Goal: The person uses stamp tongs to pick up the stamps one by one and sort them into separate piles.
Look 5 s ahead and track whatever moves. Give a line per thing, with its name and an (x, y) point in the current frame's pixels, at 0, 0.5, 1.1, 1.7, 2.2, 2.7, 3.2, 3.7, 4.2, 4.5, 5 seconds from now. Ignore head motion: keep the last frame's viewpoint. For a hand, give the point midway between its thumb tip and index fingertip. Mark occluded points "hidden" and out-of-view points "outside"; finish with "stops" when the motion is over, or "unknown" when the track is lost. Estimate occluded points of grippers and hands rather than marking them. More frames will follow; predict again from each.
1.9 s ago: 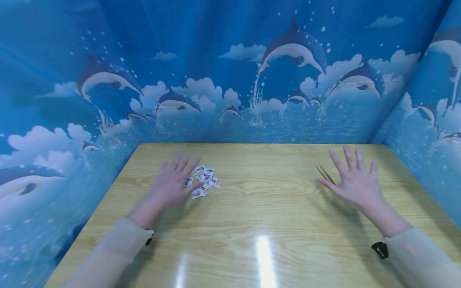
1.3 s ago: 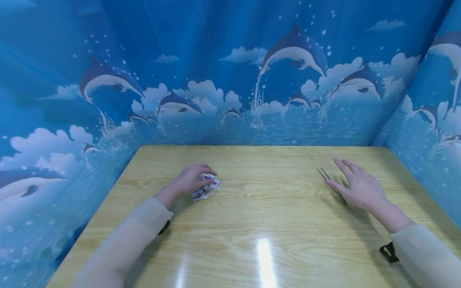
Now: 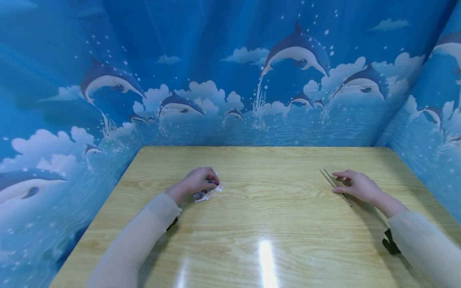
metal stamp tongs: (334, 185) (334, 180) (335, 181) (321, 168) (284, 171) (257, 178) (242, 185) (238, 186) (236, 185) stops
right hand: (332, 182) (337, 182) (336, 183) (322, 170) (283, 172) (256, 179) (241, 187) (238, 188) (236, 186) stops

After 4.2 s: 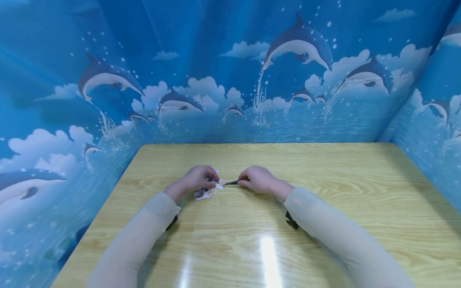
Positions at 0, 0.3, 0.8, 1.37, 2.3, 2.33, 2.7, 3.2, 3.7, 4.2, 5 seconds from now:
metal stamp tongs: (237, 182) (235, 181) (238, 180) (259, 175) (265, 190) (265, 190) (265, 193) (267, 190) (261, 183) (261, 184) (261, 187)
white illustrated postage stamp: (219, 184) (219, 184) (221, 183) (239, 177) (248, 195) (248, 195) (248, 194) (247, 194) (244, 193) stops
left hand: (217, 184) (217, 184) (216, 184) (216, 183) (243, 193) stops
right hand: (237, 184) (235, 183) (237, 183) (259, 177) (267, 190) (267, 191) (267, 195) (268, 192) (262, 185) stops

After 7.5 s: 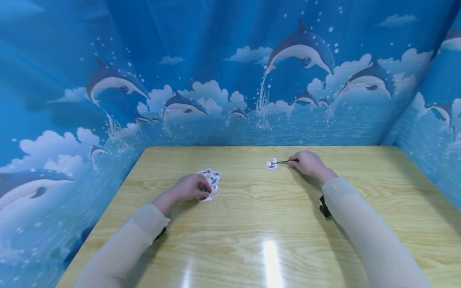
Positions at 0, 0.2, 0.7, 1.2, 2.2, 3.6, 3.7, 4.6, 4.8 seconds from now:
metal stamp tongs: (287, 162) (290, 162) (290, 164) (278, 165) (232, 187) stops
right hand: (288, 161) (290, 162) (290, 164) (279, 165) (232, 189) (229, 187) stops

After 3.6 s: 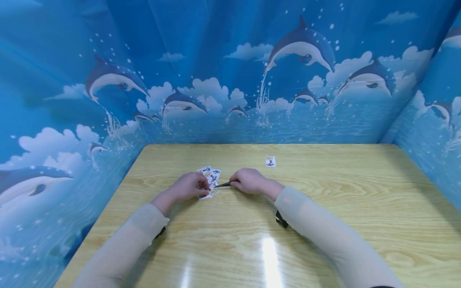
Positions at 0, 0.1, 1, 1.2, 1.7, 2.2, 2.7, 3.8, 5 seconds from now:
metal stamp tongs: (230, 184) (230, 184) (229, 184) (229, 184) (234, 183) (239, 178) (266, 178) (273, 187) (274, 186)
white illustrated postage stamp: (213, 189) (213, 189) (213, 189) (213, 189) (215, 189) (221, 184) (244, 182) (255, 195) (255, 192)
left hand: (208, 192) (208, 192) (208, 192) (208, 192) (207, 192) (207, 192) (216, 187) (249, 193) (249, 197)
right hand: (229, 185) (229, 185) (228, 186) (228, 186) (233, 183) (240, 178) (266, 178) (275, 189) (274, 186)

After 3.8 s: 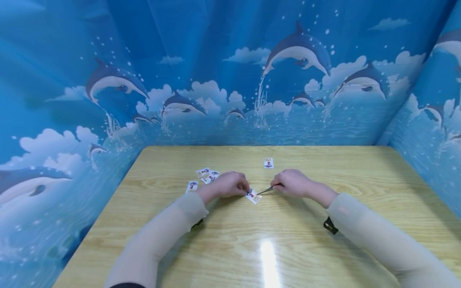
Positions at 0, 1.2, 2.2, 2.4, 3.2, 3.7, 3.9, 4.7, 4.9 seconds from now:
metal stamp tongs: (271, 188) (272, 187) (273, 189) (269, 187) (269, 191) (268, 190) (268, 190) (282, 181) (289, 178)
white illustrated postage stamp: (254, 196) (254, 193) (254, 193) (253, 194) (251, 193) (251, 193) (251, 192) (263, 182) (269, 179)
left hand: (247, 194) (247, 198) (248, 197) (248, 197) (248, 198) (248, 197) (246, 197) (200, 194) (200, 197)
right hand: (273, 190) (272, 187) (274, 188) (271, 187) (270, 191) (268, 191) (269, 191) (284, 180) (291, 177)

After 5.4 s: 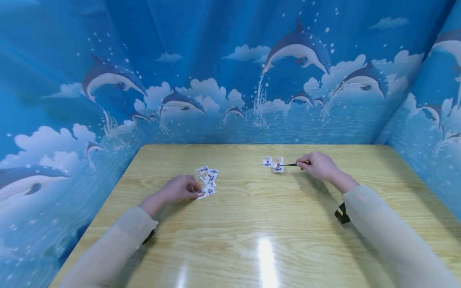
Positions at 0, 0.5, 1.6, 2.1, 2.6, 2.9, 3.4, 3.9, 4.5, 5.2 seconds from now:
metal stamp tongs: (295, 165) (290, 162) (292, 160) (271, 163) (245, 174) (233, 179) (225, 185) (222, 184) (220, 186) (218, 186)
right hand: (297, 163) (291, 161) (293, 159) (272, 163) (245, 175) (234, 179) (225, 186) (222, 186) (220, 187) (218, 187)

